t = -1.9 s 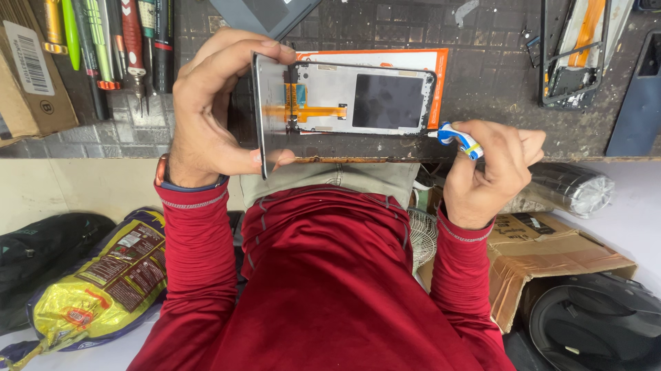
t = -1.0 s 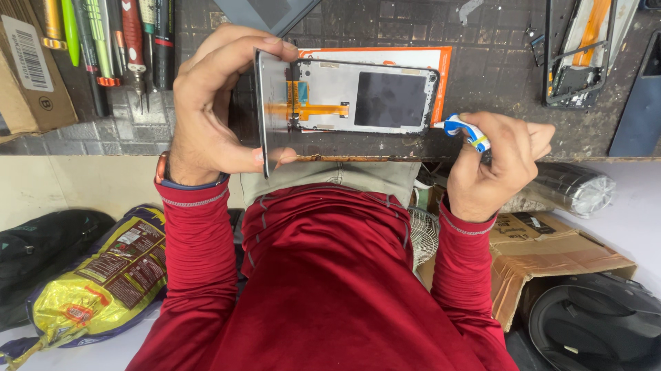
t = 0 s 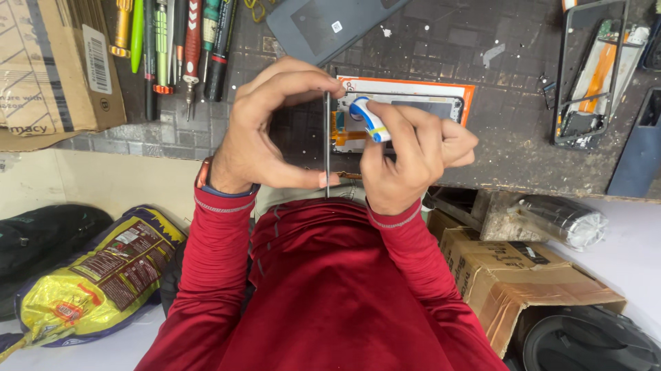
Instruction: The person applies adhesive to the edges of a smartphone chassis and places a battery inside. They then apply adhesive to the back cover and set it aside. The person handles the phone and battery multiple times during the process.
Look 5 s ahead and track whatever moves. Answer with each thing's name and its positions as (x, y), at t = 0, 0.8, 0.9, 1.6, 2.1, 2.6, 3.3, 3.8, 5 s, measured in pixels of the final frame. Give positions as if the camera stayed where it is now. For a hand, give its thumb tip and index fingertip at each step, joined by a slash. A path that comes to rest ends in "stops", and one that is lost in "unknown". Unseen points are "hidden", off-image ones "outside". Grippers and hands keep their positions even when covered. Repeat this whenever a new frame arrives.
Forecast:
blue and white adhesive tube: (370, 118) (368, 106) (368, 107) (381, 105) (388, 105) (396, 106) (406, 106) (412, 106) (426, 108)
right hand: (375, 133)/(372, 108) (377, 120)/(373, 96) (377, 120)/(374, 96) (387, 115)/(389, 94) (396, 121)/(393, 95) (403, 117)/(399, 98) (411, 119)/(409, 97) (417, 112)/(414, 96) (430, 112)/(429, 98)

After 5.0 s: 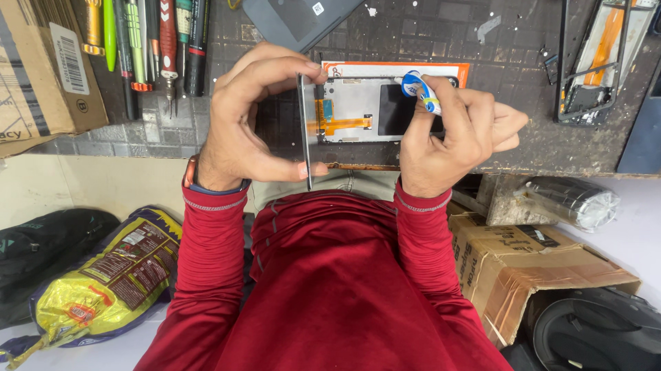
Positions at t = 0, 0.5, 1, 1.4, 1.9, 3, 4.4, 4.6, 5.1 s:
blue and white adhesive tube: (422, 91) (433, 92) (440, 92) (448, 92) (456, 93) (477, 94) (486, 97) stops
right hand: (427, 95)/(425, 81) (436, 96)/(435, 82) (442, 88)/(442, 83) (449, 88)/(452, 83) (450, 86)/(459, 85) (468, 85)/(476, 86) (487, 87)/(487, 88) (489, 91)/(489, 87) (489, 100)/(490, 89)

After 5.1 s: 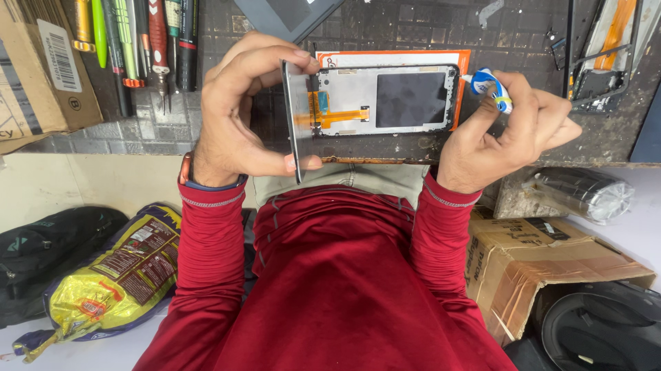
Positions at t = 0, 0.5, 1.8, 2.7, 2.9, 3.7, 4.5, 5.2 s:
blue and white adhesive tube: (493, 88) (496, 88) (450, 160) (452, 133) (423, 145) (484, 75) (427, 190) (398, 150)
black MOXIE phone display panel: (296, 120) (298, 120) (309, 130) (344, 138) (344, 138) (401, 147) (427, 36) (415, 25)
smartphone chassis: (385, 100) (385, 100) (386, 97) (383, 76) (382, 76) (402, 52) (398, 68) (396, 67)
flat orange and white box: (391, 90) (391, 90) (391, 90) (388, 60) (387, 61) (396, 31) (388, 54) (388, 54)
left hand: (322, 157)/(301, 62) (322, 158)/(301, 63) (330, 169)/(309, 63) (326, 131)/(321, 94) (326, 131)/(319, 96) (374, 152)/(366, 131) (406, 63)/(399, 32) (411, 30)/(404, 0)
right hand: (495, 89)/(495, 77) (498, 92)/(499, 76) (445, 157)/(446, 152) (447, 131)/(449, 126) (422, 142)/(424, 137) (483, 78)/(490, 68) (427, 172)/(435, 172) (399, 141)/(398, 137)

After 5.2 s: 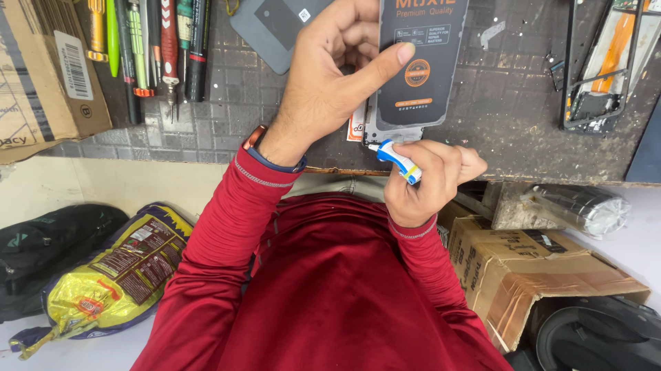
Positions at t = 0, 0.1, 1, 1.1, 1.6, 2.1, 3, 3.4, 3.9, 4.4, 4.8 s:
blue and white adhesive tube: (399, 161) (398, 161) (405, 162) (406, 163) (411, 162) (417, 161) (429, 162) (434, 161) (442, 161) stops
black MOXIE phone display panel: (418, 43) (418, 43) (415, 44) (415, 45) (414, 47) (412, 47) (409, 47) stops
left hand: (414, 48)/(408, 19) (415, 47)/(408, 18) (413, 44)/(403, 15) (413, 45)/(404, 14) (412, 49)/(402, 15) (406, 48)/(393, 21) (400, 51)/(393, 14) (399, 52)/(389, 24) (399, 52)/(388, 26) (397, 53)/(386, 28) (395, 55)/(383, 31)
right hand: (400, 152)/(399, 148) (400, 154)/(399, 148) (408, 162)/(405, 151) (409, 161)/(406, 150) (415, 159)/(411, 149) (421, 167)/(418, 147) (433, 158)/(429, 146) (436, 167)/(435, 147) (444, 162)/(443, 146) (450, 162)/(446, 146) (455, 158)/(448, 145)

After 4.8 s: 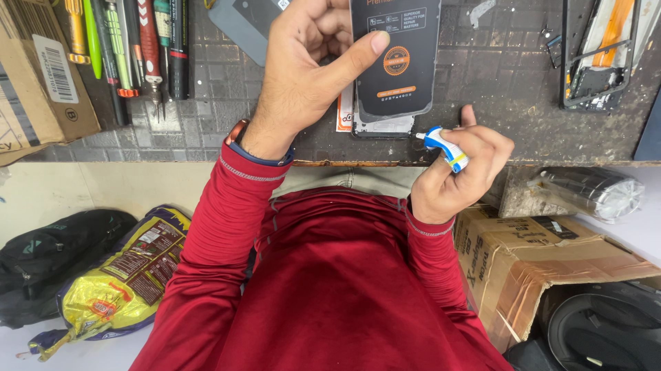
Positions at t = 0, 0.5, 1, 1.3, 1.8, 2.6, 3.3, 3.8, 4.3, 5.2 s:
blue and white adhesive tube: (445, 147) (525, 108) (547, 63) stops
black MOXIE phone display panel: (396, 34) (394, 38) (403, 48) (412, 55) (410, 54) (409, 55) (406, 49) (404, 51) (400, 53) (399, 54)
flat orange and white box: (376, 61) (376, 61) (376, 61) (376, 61) (376, 61) (376, 61) (376, 61) (376, 61) (376, 61) (395, 39)
left hand: (384, 41)/(371, 16) (378, 46)/(368, 18) (386, 65)/(375, 41) (394, 77)/(387, 46) (394, 68)/(384, 41) (352, 16)/(359, 24) (386, 140)/(332, 90) (386, 140)/(351, 94) (386, 142)/(349, 88) (359, 117)/(361, 10)
right hand: (455, 145)/(446, 132) (529, 117)/(540, 99) (501, 106)/(550, 86) (461, 59)/(507, 15) (445, 18)/outside (442, 22)/outside (439, 16)/outside (433, 14)/outside (427, 24)/outside (442, 69)/(487, 27)

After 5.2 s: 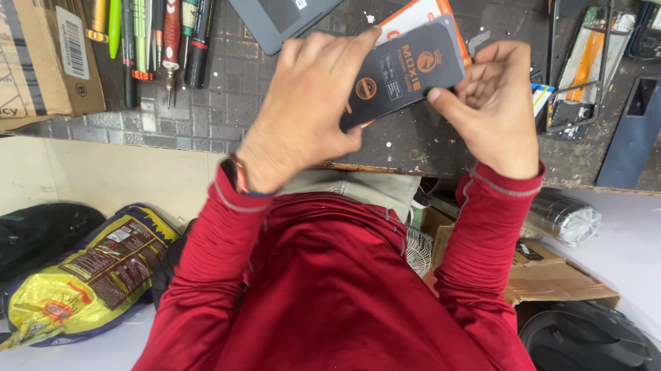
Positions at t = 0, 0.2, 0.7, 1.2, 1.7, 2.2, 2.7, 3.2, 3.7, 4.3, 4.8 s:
black MOXIE phone display panel: (398, 73) (398, 79) (405, 86) (406, 90) (405, 83) (405, 84) (405, 84) (403, 85) (400, 85) (399, 87) (416, 107)
smartphone chassis: (398, 76) (398, 82) (402, 87) (401, 90) (397, 83) (397, 85) (397, 84) (396, 85) (394, 84) (397, 86) (418, 93)
left hand: (356, 127)/(370, 28) (351, 125)/(379, 30) (356, 125)/(390, 41) (360, 125)/(399, 36) (349, 125)/(325, 24) (350, 127)/(332, 31) (347, 127)/(328, 33) (345, 127)/(349, 75) (342, 127)/(342, 80) (389, 91)/(378, 43) (387, 115)/(376, 89)
right hand: (434, 91)/(476, 59) (430, 115)/(465, 78) (414, 131)/(453, 47) (414, 132)/(417, 49) (418, 124)/(413, 41) (410, 129)/(407, 48) (416, 128)/(404, 51) (410, 131)/(400, 49) (405, 136)/(405, 43) (402, 134)/(410, 51) (452, 108)/(490, 73)

